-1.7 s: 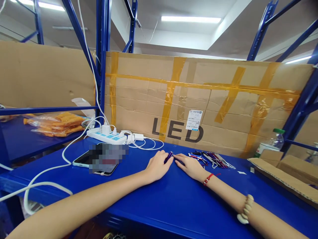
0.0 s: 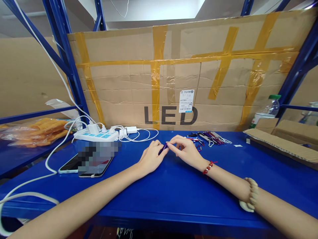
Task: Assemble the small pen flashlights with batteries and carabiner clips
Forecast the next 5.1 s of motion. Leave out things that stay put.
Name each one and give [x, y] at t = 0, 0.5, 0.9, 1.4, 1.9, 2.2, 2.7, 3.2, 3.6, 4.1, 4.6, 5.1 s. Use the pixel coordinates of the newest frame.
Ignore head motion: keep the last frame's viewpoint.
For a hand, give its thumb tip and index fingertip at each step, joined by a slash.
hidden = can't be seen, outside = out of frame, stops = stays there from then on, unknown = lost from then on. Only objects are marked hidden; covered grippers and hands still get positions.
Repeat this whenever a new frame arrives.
purple pen flashlight body: [163, 148] [156, 142] [157, 141] [157, 140] [158, 141] [160, 142] [162, 143] [162, 145] [162, 145] [159, 143] [162, 143] [162, 142]
small flashlight end cap: hidden [162, 156] [162, 156] [162, 156] hidden hidden hidden hidden hidden [166, 154] [170, 140] [171, 139]
left hand: [168, 148]/[165, 154] [160, 139]/[161, 144] [160, 140]/[161, 146] [161, 138]/[162, 149] [163, 140]/[162, 150] [164, 141]/[163, 151] [166, 143]/[162, 152] [167, 144]/[163, 153] [167, 143]/[162, 152] [163, 143]/[167, 140] [166, 144]/[168, 142] [165, 143]/[168, 143]
right hand: [168, 144]/[166, 147] [166, 155]/[160, 152] [165, 158]/[158, 153] [165, 159]/[158, 156] [166, 157]/[159, 155] [166, 157]/[160, 156] [166, 157]/[161, 157] [167, 156]/[163, 157] [167, 156]/[163, 157] [166, 154]/[165, 153] [171, 139]/[170, 138] [172, 138]/[170, 138]

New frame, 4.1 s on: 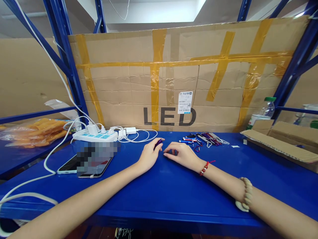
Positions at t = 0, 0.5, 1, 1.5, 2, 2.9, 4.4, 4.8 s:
purple pen flashlight body: [158, 143] [161, 144] [161, 143] [163, 145] [166, 150] [167, 153] [168, 153] [165, 151]
small flashlight end cap: [164, 154] [169, 140] [170, 139] [167, 144] [171, 149] [172, 153] [174, 153] [170, 150]
left hand: [162, 143]/[166, 140] [165, 145]/[167, 143] [164, 144]/[167, 143] [165, 145]/[167, 147] [168, 152]/[169, 153] [169, 154]/[172, 157] [170, 155]/[171, 156] [168, 152]/[169, 153]
right hand: [165, 154]/[164, 154] [170, 140]/[169, 139] [171, 139]/[169, 138] [168, 144]/[167, 144] [171, 151]/[172, 152] [172, 155]/[172, 156] [173, 155]/[176, 156] [167, 153]/[174, 155]

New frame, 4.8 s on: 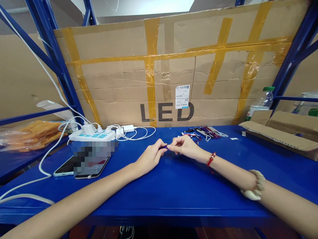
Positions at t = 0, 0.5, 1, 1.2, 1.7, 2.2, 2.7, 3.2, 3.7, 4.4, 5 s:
left hand: [166, 148]/[167, 149] [163, 142]/[167, 143] [165, 146]/[168, 149] [166, 150]/[169, 151] [166, 150]/[168, 149] [164, 145]/[167, 144] [164, 144]/[167, 144] [166, 149]/[166, 151] [166, 149]/[165, 151] [164, 142]/[167, 141] [166, 147]/[168, 147]
right hand: [165, 149]/[172, 151] [166, 144]/[169, 143] [168, 147]/[170, 148] [169, 149]/[174, 151] [169, 149]/[175, 150] [168, 144]/[170, 145] [167, 143]/[167, 141] [168, 149]/[170, 150] [167, 149]/[170, 151] [166, 144]/[167, 141] [167, 147]/[170, 149]

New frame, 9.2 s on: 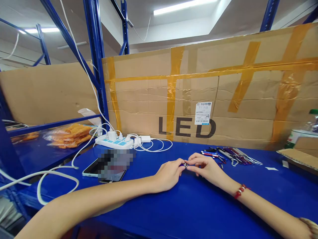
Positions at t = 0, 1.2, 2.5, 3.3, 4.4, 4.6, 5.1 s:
purple pen flashlight body: [182, 165] [186, 169] [189, 167] [185, 164] [184, 168] [184, 168] [184, 166]
small flashlight end cap: [186, 165] [191, 168] [192, 166] [188, 163] [189, 167] hidden hidden
left hand: [183, 166]/[185, 169] [186, 172]/[189, 172] [188, 171]/[194, 165] [184, 167]/[188, 170] [186, 171]/[186, 173] [187, 171]/[185, 172] [187, 168]/[193, 165]
right hand: [185, 168]/[184, 168] [191, 169]/[195, 174] [189, 167]/[194, 171] [190, 166]/[188, 163] [188, 168]/[197, 173] [188, 166]/[196, 172] [188, 164]/[197, 170]

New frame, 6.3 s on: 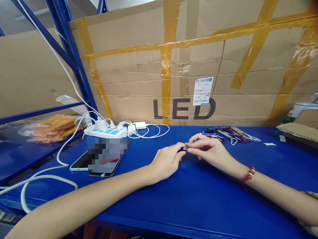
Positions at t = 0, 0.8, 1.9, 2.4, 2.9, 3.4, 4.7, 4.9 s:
left hand: [184, 152]/[189, 152] [185, 155]/[187, 160] [186, 157]/[190, 155] [186, 155]/[188, 154] [187, 154]/[189, 152] [187, 154]/[188, 152] stops
right hand: [187, 150]/[186, 152] [188, 157]/[193, 160] [186, 153]/[197, 159] [186, 150]/[197, 156] stops

